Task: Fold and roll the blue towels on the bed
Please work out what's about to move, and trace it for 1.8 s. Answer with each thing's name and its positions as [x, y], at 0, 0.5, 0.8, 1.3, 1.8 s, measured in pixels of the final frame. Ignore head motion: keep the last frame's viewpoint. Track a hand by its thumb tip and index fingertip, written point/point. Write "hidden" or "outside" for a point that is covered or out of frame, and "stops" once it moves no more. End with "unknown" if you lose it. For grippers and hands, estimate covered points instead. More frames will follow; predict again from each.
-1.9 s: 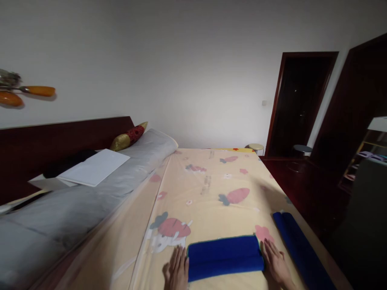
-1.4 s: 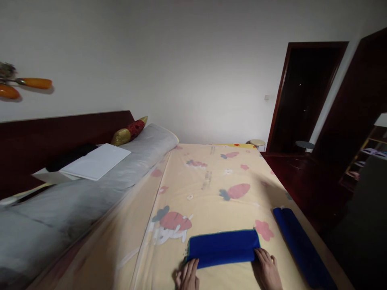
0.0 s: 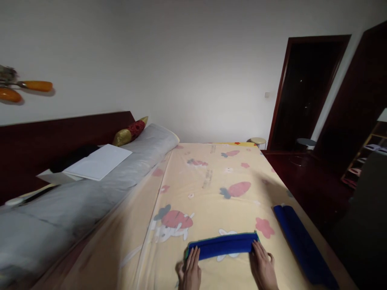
left hand: [193, 268]/[200, 250] [204, 246]/[209, 237] [218, 255]/[222, 235] [204, 255]/[207, 236] [198, 256]/[199, 238]
right hand: [254, 255]/[252, 243] [245, 244]/[239, 233] [228, 252]/[225, 234] [242, 251]/[240, 234] [249, 249]/[246, 234]

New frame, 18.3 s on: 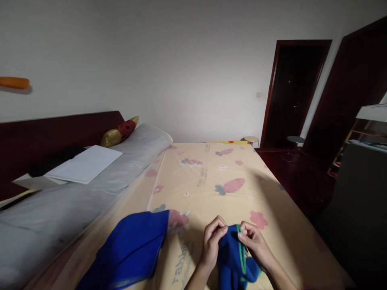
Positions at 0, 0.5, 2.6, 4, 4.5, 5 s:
blue towel with green trim: [234, 259] [237, 248] [229, 237] [223, 210] [225, 208] [228, 227]
left hand: [225, 225]/[220, 234] [209, 238]/[208, 245] [165, 268]/[166, 266] unknown
right hand: [239, 232]/[246, 239] [264, 220]/[267, 231] [297, 274]/[296, 269] [257, 205]/[260, 209] [262, 205]/[262, 204] [267, 199]/[265, 200]

